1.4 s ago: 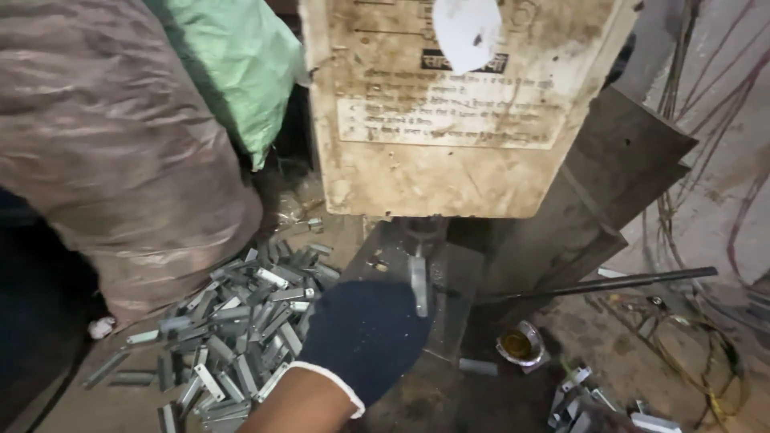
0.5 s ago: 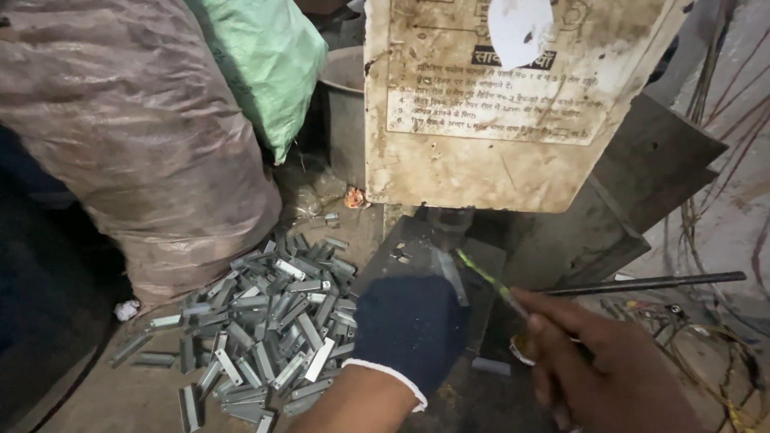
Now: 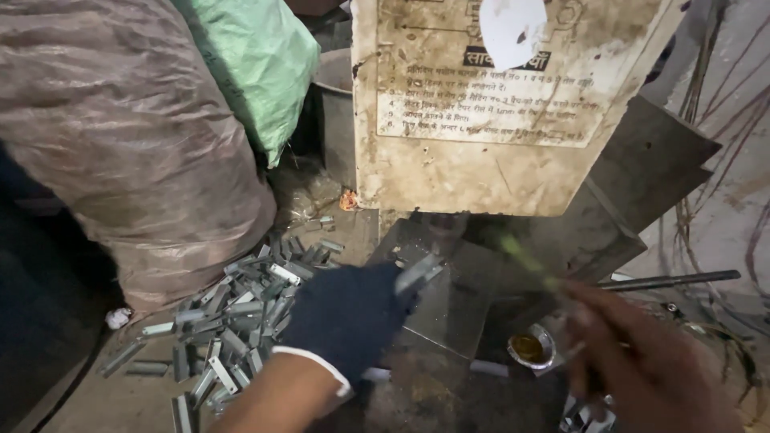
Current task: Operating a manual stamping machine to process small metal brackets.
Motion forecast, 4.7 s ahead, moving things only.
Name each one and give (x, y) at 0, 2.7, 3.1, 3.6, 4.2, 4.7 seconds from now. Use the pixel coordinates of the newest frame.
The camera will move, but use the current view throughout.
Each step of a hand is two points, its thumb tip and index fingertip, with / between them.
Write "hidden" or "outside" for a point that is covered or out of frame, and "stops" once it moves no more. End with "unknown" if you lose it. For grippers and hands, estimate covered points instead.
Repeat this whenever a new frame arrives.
black metal lever rod: (638, 284) (551, 333) (538, 338) (601, 294) (617, 278) (617, 278)
green toothbrush: (544, 277) hidden hidden hidden hidden (534, 309)
small metal bracket: (417, 274) (418, 266) (418, 259) (414, 254) stops
left hand: (406, 290)/(400, 274) (410, 275)/(397, 266) (401, 264)/(392, 256) (395, 262)/(388, 243) (407, 274)/(398, 254) (398, 275)/(405, 250)
right hand: (584, 328)/(569, 300) (588, 345)/(597, 330) (570, 380)/(581, 348) (655, 308)/(680, 292) (607, 340)/(638, 324) (545, 324)/(555, 316)

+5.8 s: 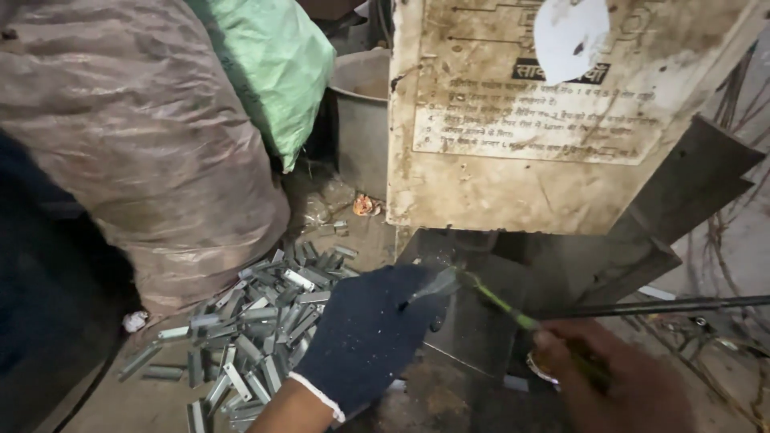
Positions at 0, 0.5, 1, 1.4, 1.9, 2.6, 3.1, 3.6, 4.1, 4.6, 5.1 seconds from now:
black metal lever rod: (662, 307) (662, 307) (636, 316) (589, 340) (647, 304) (640, 309) (603, 342) (613, 332) (620, 325) (639, 312) (647, 315)
green toothbrush: (517, 318) (532, 317) (698, 276) (646, 326) (668, 307) (718, 267) (672, 334) (685, 318) (696, 305) (744, 267) (734, 272)
small metal bracket: (434, 286) (441, 288) (441, 274) (442, 274) (434, 276) (438, 283) (447, 287) (453, 287) (446, 279) (434, 288) (444, 308)
left hand: (436, 304)/(437, 281) (441, 309)/(443, 279) (420, 279)/(416, 257) (422, 281)/(419, 250) (425, 286)/(427, 238) (448, 295)/(436, 234) (456, 303)/(446, 246) (449, 302)/(437, 281) (442, 298)/(432, 269) (438, 304)/(426, 262) (435, 291)/(422, 293)
right hand: (550, 346)/(554, 337) (567, 343)/(570, 333) (710, 304)/(722, 322) (657, 348)/(671, 340) (769, 320)/(749, 323) (729, 290)/(737, 286) (673, 351)/(684, 341) unknown

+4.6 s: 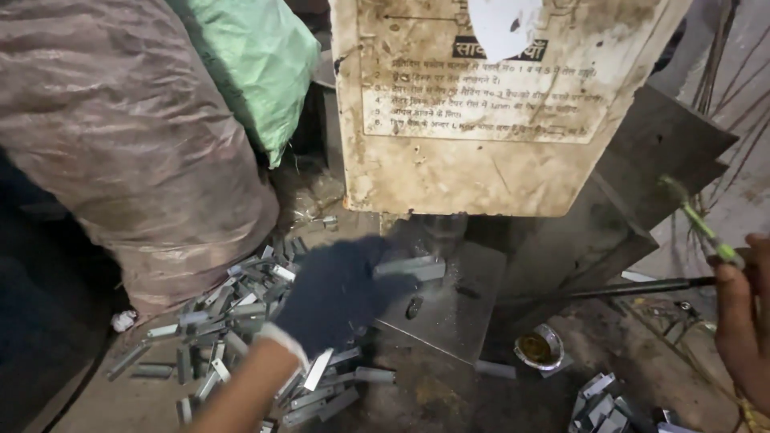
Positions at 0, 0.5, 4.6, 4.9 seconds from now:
black metal lever rod: (614, 290) (621, 294) (628, 298) (628, 298)
small metal bracket: (411, 271) (419, 288) hidden hidden
left hand: (415, 285)/(404, 246) (409, 271)/(398, 275) outside (479, 379)/(479, 359)
right hand: (726, 274)/(742, 247) (710, 277)/(732, 249) unknown

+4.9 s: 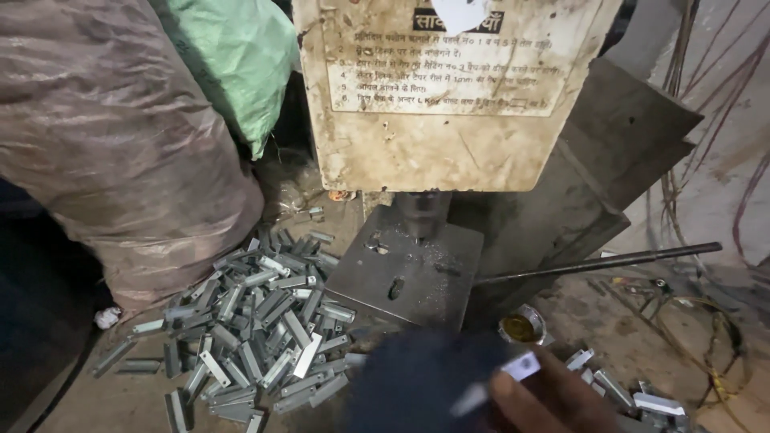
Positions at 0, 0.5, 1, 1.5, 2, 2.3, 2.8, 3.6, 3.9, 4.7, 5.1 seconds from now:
black metal lever rod: (602, 263) (602, 263) (559, 300) (542, 306) (520, 313) (573, 290) (581, 260) (579, 273) (555, 295) (519, 314) (584, 270)
small metal bracket: (499, 381) (396, 264) (398, 260) (399, 243) (400, 235) (395, 242) (416, 249) (411, 254) (407, 248) (408, 246) (398, 250)
left hand: (458, 357)/(459, 338) (394, 275)/(382, 256) (395, 271)/(385, 255) (382, 239)/(377, 220) (378, 233)/(380, 216) (381, 239)/(374, 223) (414, 264)/(402, 249) (407, 263)/(406, 238) (395, 260)/(394, 236) (396, 265)/(394, 243) (389, 263)/(387, 228)
right hand: (526, 389)/(527, 358) (597, 266)/(623, 231) (577, 348)/(617, 286) (563, 367)/(599, 304) (556, 386)/(569, 329) (641, 335)/(661, 291) (625, 281)/(658, 250) (621, 294)/(659, 257) (608, 331)/(640, 290) (547, 375)/(559, 321) (633, 297)/(649, 259)

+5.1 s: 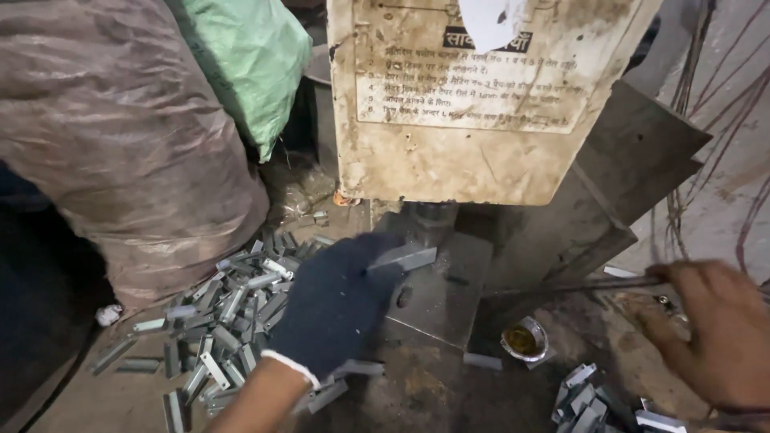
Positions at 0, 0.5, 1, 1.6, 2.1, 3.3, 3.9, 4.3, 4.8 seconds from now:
black metal lever rod: (590, 286) (588, 285) (584, 288) (554, 314) (529, 323) (589, 285) (597, 284) (588, 285) (550, 316)
small metal bracket: (403, 260) (397, 261) (364, 248) (411, 259) (418, 262) (404, 259) (405, 281) (421, 269) (413, 259)
left hand: (394, 272)/(393, 237) (389, 275)/(376, 226) (390, 254)/(363, 200) (430, 266)/(409, 221) (416, 274)/(403, 231) (404, 273)/(390, 233) (408, 267)/(400, 226) (412, 287)/(404, 271) (388, 250)/(391, 232)
right hand: (635, 314)/(653, 276) (622, 311)/(646, 274) (624, 313)/(644, 275) (585, 362)/(610, 314) (547, 407)/(568, 359) (617, 316)/(648, 261) (616, 317)/(649, 257) (627, 314)/(642, 269) (578, 365)/(604, 317)

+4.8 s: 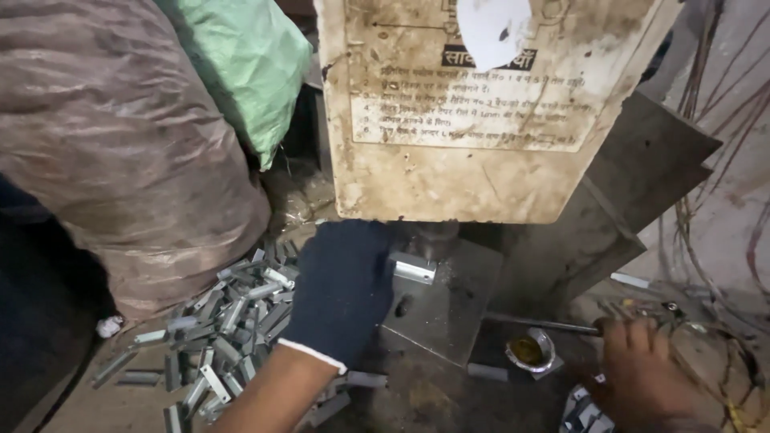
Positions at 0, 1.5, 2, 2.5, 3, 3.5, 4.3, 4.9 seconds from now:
black metal lever rod: (553, 325) (617, 289) (617, 289) (617, 289) (617, 289) (576, 308) (529, 331) (568, 313)
small metal bracket: (411, 269) (400, 274) (277, 230) hidden hidden hidden hidden hidden
small metal bracket: hidden hidden hidden (483, 367) (414, 299) (422, 275) (409, 265) (404, 262)
left hand: (386, 260)/(389, 242) (390, 281)/(372, 254) (349, 261)/(354, 250) (367, 258)/(365, 244) (402, 267)/(394, 247) (418, 285)/(407, 256) (389, 261)/(387, 240) (392, 264)/(389, 238)

